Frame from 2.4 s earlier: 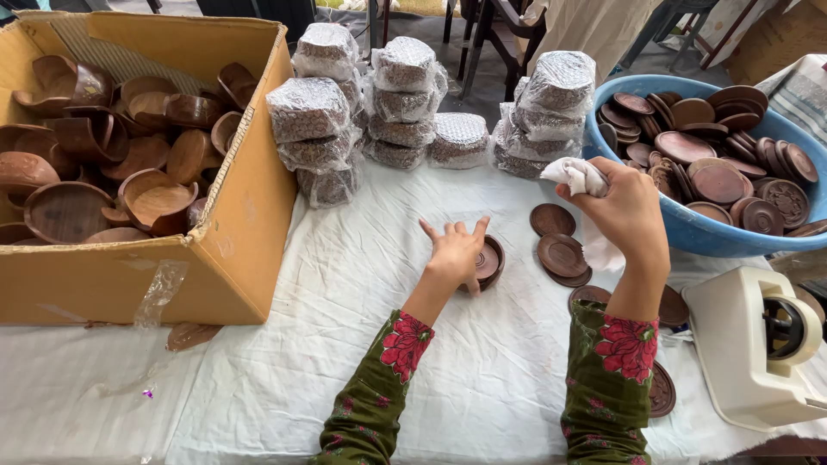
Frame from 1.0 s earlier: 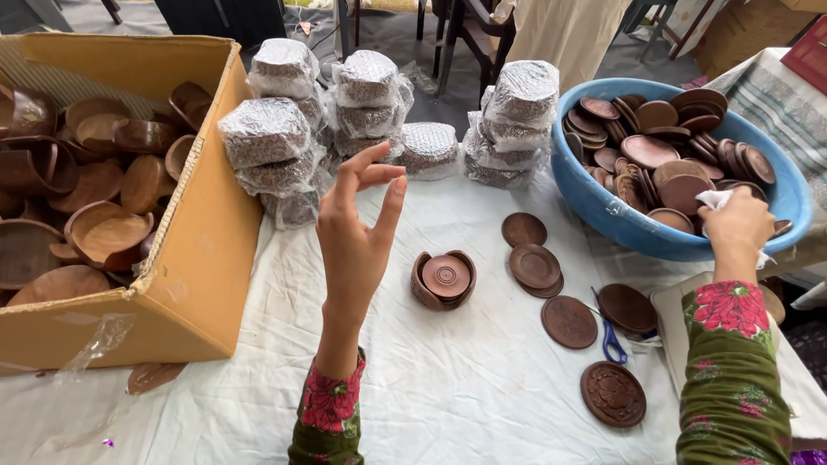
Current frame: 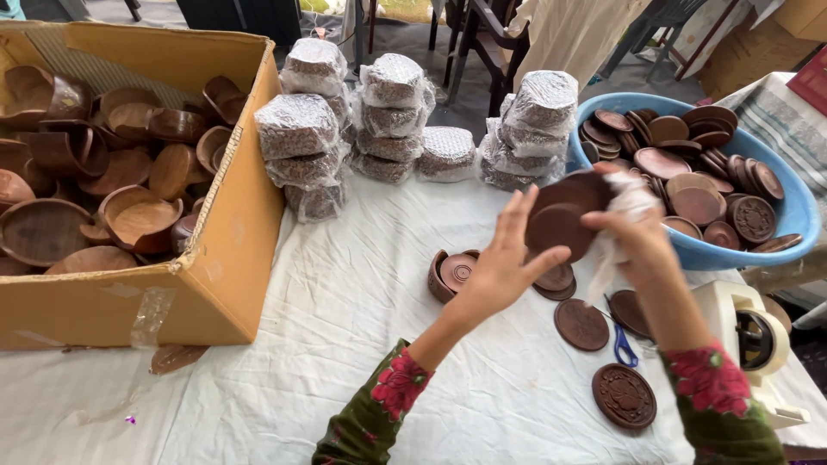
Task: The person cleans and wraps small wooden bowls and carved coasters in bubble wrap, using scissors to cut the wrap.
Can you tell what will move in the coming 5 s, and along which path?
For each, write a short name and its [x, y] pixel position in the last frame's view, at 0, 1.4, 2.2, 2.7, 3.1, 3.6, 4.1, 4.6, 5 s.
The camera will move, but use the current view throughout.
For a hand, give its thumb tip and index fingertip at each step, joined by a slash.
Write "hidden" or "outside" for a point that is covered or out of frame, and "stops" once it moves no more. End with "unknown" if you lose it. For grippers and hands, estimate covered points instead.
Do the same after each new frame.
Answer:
white cleaning cloth: [629, 207] [611, 265] [618, 273] [592, 223] [588, 254] [606, 245] [429, 206] [431, 178] [468, 177]
small bunch of wooden coasters: [569, 217] [551, 289] stops
left hand: [566, 256]/[532, 185] [565, 269]/[573, 249] [548, 245]/[562, 228] [527, 237]/[522, 201] [523, 225]/[520, 192] [516, 214]/[518, 191] [417, 170]/[449, 147] [434, 194]/[396, 156] [483, 220]/[436, 156]
right hand: [590, 220]/[601, 165] [617, 278]/[606, 248] [615, 280]/[627, 257] [590, 226]/[594, 205] [581, 261]/[602, 245] [615, 252]/[612, 237] [433, 218]/[429, 179] [451, 199]/[421, 184] [478, 189]/[447, 169]

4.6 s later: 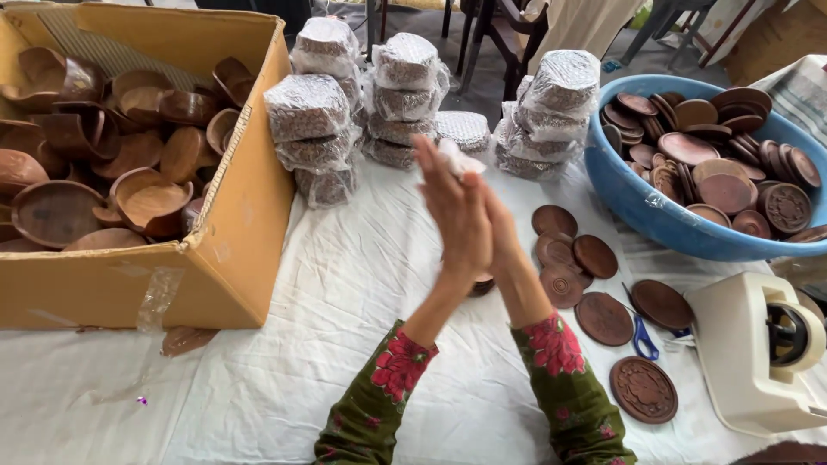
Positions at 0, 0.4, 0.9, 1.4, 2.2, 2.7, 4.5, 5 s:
white cleaning cloth: [457, 159] [499, 159] [575, 144] [592, 199] [698, 200] [728, 200] [637, 175] [548, 248]
round wooden coaster holder: [477, 280] [477, 280] [477, 280] [477, 280] [477, 280] [477, 280] [477, 280] [479, 257]
left hand: [464, 173]/[424, 135] [516, 200]/[467, 134] [597, 230]/[568, 160] [549, 218]/[549, 167] [544, 260]/[548, 219] [515, 269]/[522, 228] [504, 239]/[478, 169] [473, 289]/[464, 212]
right hand: [478, 181]/[446, 165] [509, 169]/[476, 149] [589, 159]/[565, 139] [639, 166]/[622, 153] [766, 165]/[750, 158] [785, 173]/[774, 158] [631, 194]/[636, 170] [543, 257]/[550, 241]

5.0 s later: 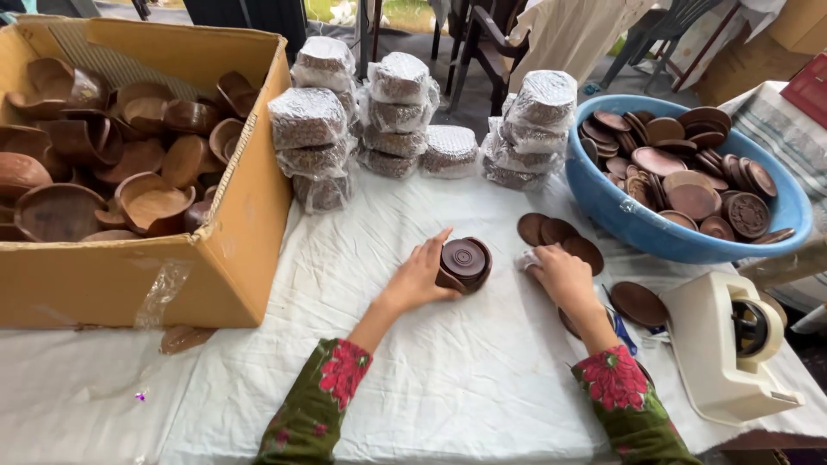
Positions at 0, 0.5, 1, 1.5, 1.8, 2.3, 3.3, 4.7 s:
white cleaning cloth: [529, 261] [566, 254] stops
left hand: [460, 303]/[449, 230] [461, 307]/[444, 237] [458, 305]/[449, 234] [452, 270]/[442, 247] [456, 283]/[453, 258] [452, 301]/[443, 244] [456, 313]/[442, 240] [440, 267]/[430, 249]
right hand: [526, 271]/[532, 257] [479, 289]/[496, 234] [481, 311]/[491, 240] [502, 264]/[498, 261] [505, 258]/[497, 258] [504, 258]/[498, 257] [503, 259]/[485, 249] [497, 271]/[489, 262]

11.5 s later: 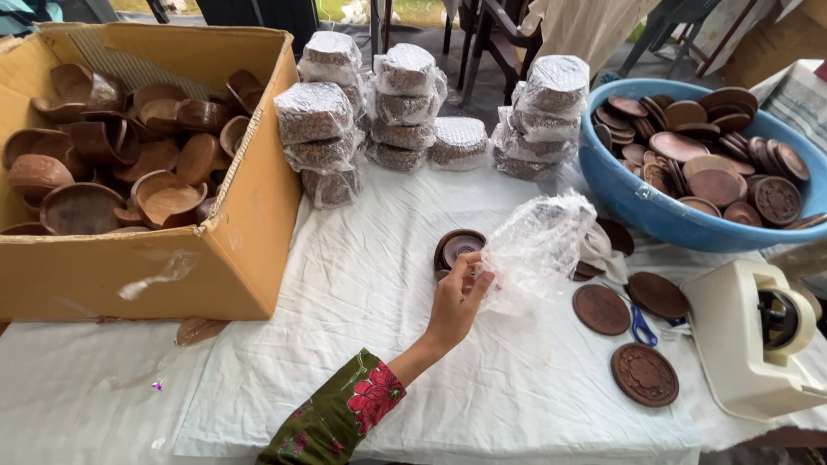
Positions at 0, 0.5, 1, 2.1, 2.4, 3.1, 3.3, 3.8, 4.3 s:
clear bubble wrap sheet: [534, 251] [522, 248] [542, 236] [467, 216] [434, 227] [486, 223] [484, 243] [477, 191] [520, 205]
left hand: [489, 271]/[486, 258] [483, 270]/[479, 252] [490, 248]/[483, 233] [425, 154]/[410, 150] [434, 158]/[418, 153] [465, 202]/[450, 176] [478, 202]/[470, 179] [450, 158]/[442, 158] [368, 133]/[345, 121]

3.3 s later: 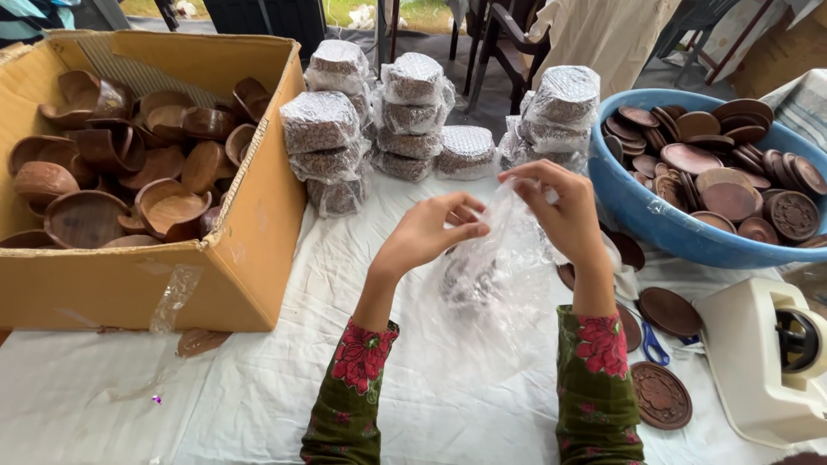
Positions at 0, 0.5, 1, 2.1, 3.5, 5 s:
clear bubble wrap sheet: [498, 271] [490, 216] [534, 230] [515, 215] [511, 240] [518, 243]
left hand: [491, 229]/[483, 203] [462, 184]/[454, 182] [379, 158]/[356, 145] [469, 192]/[446, 151] [439, 176]/[425, 181] [509, 246]/[493, 230]
right hand: [515, 186]/[507, 173] [516, 192]/[508, 185] [592, 167]/[585, 161] [520, 180]/[530, 179] [562, 188]/[572, 186] [540, 212]/[531, 206]

